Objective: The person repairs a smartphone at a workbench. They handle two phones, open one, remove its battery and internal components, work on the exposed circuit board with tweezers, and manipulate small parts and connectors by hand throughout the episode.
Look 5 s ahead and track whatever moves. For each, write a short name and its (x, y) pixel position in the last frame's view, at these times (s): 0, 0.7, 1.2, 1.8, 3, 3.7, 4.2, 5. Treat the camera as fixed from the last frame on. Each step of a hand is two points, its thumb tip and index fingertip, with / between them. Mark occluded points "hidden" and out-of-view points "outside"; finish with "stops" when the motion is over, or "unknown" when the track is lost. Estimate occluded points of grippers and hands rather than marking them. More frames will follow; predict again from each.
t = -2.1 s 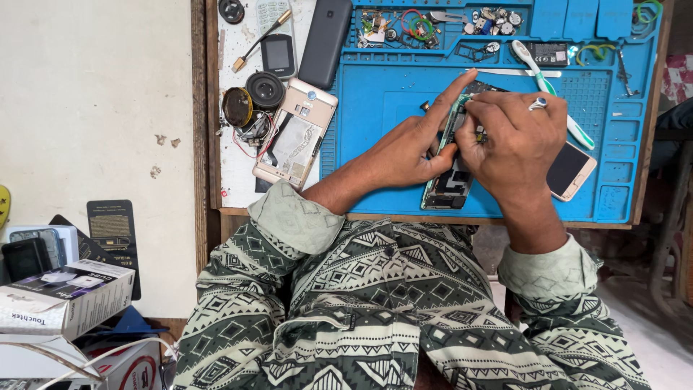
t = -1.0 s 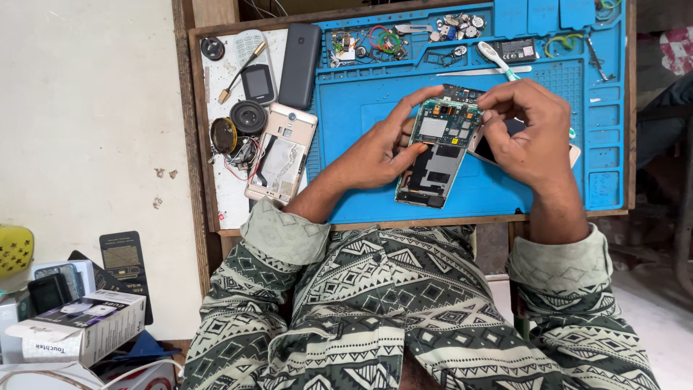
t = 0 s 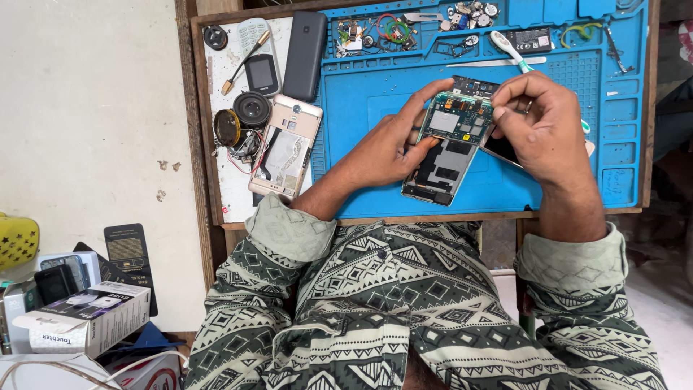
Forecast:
opened smartphone chassis: (446, 149) (443, 151) (442, 151) (445, 153) (443, 155) (442, 154) (436, 155) (434, 160)
green phone circuit board: (458, 119) (452, 120) (452, 120) (455, 123) (455, 122) (476, 114) (472, 99) (448, 115)
thin grey foil sticker: hidden hidden hidden hidden hidden hidden (476, 98) (449, 113)
left hand: (432, 145)/(447, 75) (428, 149)/(442, 81) (430, 148)/(442, 79) (431, 152)/(449, 82) (433, 151)/(444, 81) (431, 146)/(441, 77) (433, 142)/(426, 94) (428, 109)/(431, 98)
right hand: (498, 110)/(497, 103) (484, 108)/(483, 100) (487, 108)/(485, 103) (474, 115)/(491, 107) (464, 143)/(486, 111) (496, 111)/(513, 106) (505, 94)/(504, 107) (462, 131)/(462, 141)

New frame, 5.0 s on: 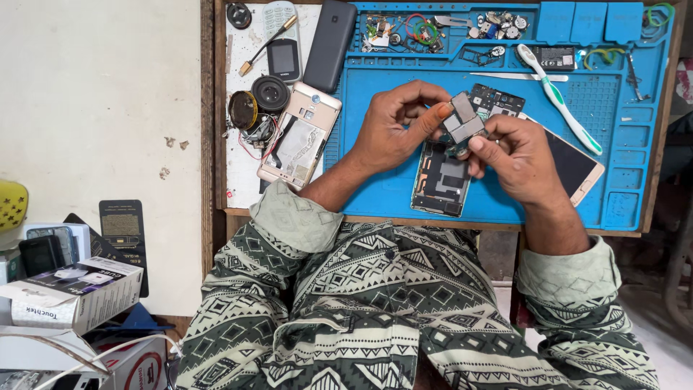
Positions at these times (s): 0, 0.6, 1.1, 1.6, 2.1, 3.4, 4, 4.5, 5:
green phone circuit board: (463, 121) (450, 129) (446, 128) (449, 124) (451, 129) (459, 140) (458, 118) (451, 118) (435, 95)
thin grey foil sticker: (465, 119) (456, 128) (451, 128) (455, 125) (455, 128) hidden (468, 132) stops
left hand: (446, 113)/(450, 103) (455, 122)/(460, 98) (449, 112)/(454, 97) (450, 112)/(465, 94) (450, 120)/(466, 107) (454, 144)/(478, 129) (451, 121)/(440, 127) (443, 113)/(438, 119) (429, 95)/(430, 100)
right hand: (475, 139)/(473, 149) (455, 157)/(451, 165) (468, 153)/(447, 164) (459, 153)/(449, 168) (452, 156)/(440, 167) (469, 145)/(482, 142) (485, 133)/(487, 131) (488, 132)/(486, 134) (494, 135)/(500, 132)

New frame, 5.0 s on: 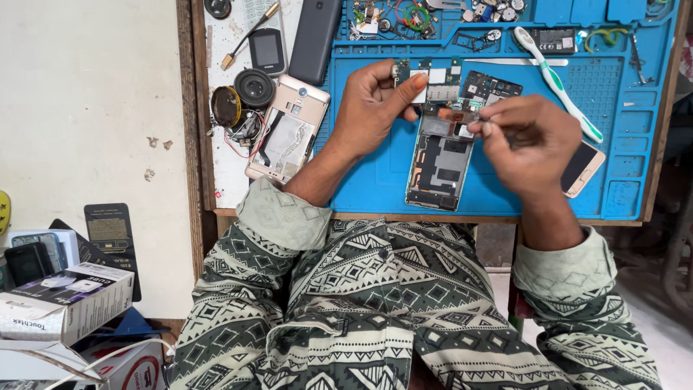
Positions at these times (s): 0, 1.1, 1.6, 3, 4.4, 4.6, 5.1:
green phone circuit board: (428, 82) (440, 86) (453, 107) (468, 111) (462, 112) (460, 113) (461, 118)
thin grey foil sticker: (461, 116) (479, 114) (452, 135) (474, 144) (458, 138) (457, 139) (461, 121)
left hand: (422, 83)/(423, 88) (428, 89)/(429, 90) (447, 113)/(443, 113) (434, 94)/(457, 84) (433, 105)/(450, 88) (435, 112)/(450, 89) (454, 154)/(460, 94)
right hand: (490, 123)/(496, 120) (508, 107)/(524, 104) (464, 126)/(470, 127) (502, 115)/(489, 131) (492, 106)/(470, 120) (488, 107)/(468, 122) (485, 107)/(468, 129)

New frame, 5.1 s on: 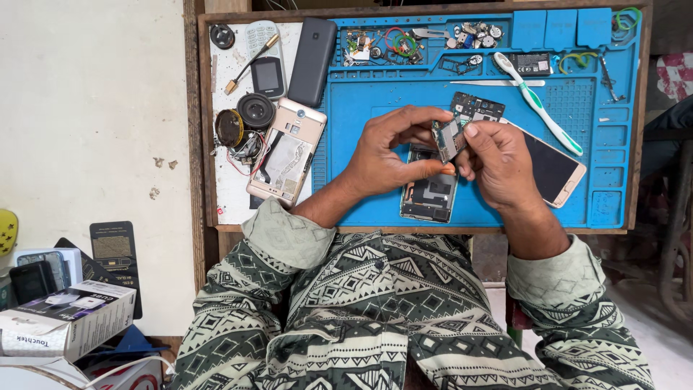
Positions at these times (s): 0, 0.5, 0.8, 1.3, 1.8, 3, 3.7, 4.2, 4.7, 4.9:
green phone circuit board: (450, 138) (451, 120) (441, 123) (441, 130) (442, 133) (445, 132) (438, 130) (433, 133) (439, 132) (440, 134)
thin grey foil sticker: (450, 141) (454, 124) (445, 124) (444, 131) (445, 133) (449, 129) (442, 128) (439, 132) (444, 128) (447, 126)
left hand: (445, 172)/(448, 116) (441, 159)/(448, 98) (440, 157)/(444, 103) (442, 159)/(446, 110) (445, 160)/(449, 113) (448, 161)/(446, 112) (438, 155)/(438, 110) (434, 153)/(432, 117) (438, 159)/(438, 113) (437, 162)/(439, 116)
right hand: (473, 128)/(458, 147) (490, 132)/(499, 120) (458, 139)/(458, 130) (448, 146)/(448, 135) (451, 147)/(449, 140) (447, 146)/(457, 139) (453, 143)/(451, 135) (450, 141)/(451, 134) (450, 145)/(450, 137) (454, 141)/(452, 133)

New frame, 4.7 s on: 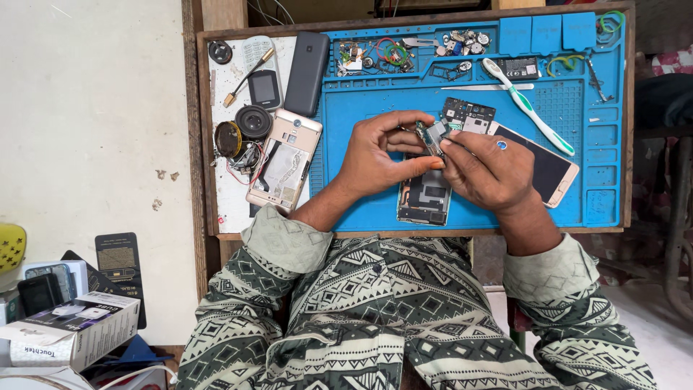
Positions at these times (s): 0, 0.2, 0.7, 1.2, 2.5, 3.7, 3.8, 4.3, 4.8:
green phone circuit board: (433, 138) (434, 139) (430, 136) (428, 132) (447, 119) (452, 139) (451, 139) (450, 137) (437, 124)
thin grey foil sticker: (437, 133) (441, 132) (436, 134) (433, 131) (519, 94) (514, 129) (514, 129) (506, 129) (501, 127)
left hand: (433, 164)/(432, 119) (433, 167)/(433, 122) (438, 154)/(431, 127) (439, 148)/(428, 127) (433, 143)/(438, 101) (434, 160)/(448, 117) (435, 160)/(449, 116) (434, 157)/(447, 115) (421, 138)/(426, 94)
right hand: (445, 150)/(444, 142) (448, 145)/(446, 138) (443, 146)/(447, 138) (437, 143)/(445, 133) (530, 91)/(522, 90) (519, 123)/(511, 124) (518, 124)/(512, 124) (517, 123)/(514, 127) (511, 117)/(506, 121)

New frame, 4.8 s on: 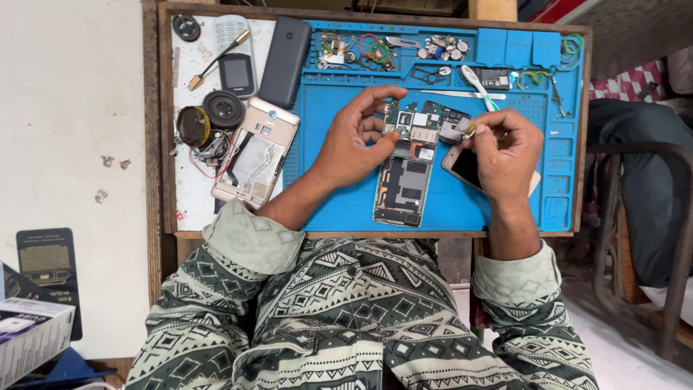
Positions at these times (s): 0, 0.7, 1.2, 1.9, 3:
green phone circuit board: (413, 125) (420, 128) (425, 132) stops
thin grey foil sticker: (470, 132) (461, 146) (466, 152) (434, 154) (429, 149)
left hand: (395, 138)/(402, 94) (406, 143)/(419, 100) (407, 146)/(415, 140) (415, 156)/(413, 149) (416, 155)/(414, 149)
right hand: (480, 123)/(476, 126) (477, 141)/(475, 140) (481, 142)/(474, 141) (453, 150)/(453, 152) (435, 149)/(443, 138)

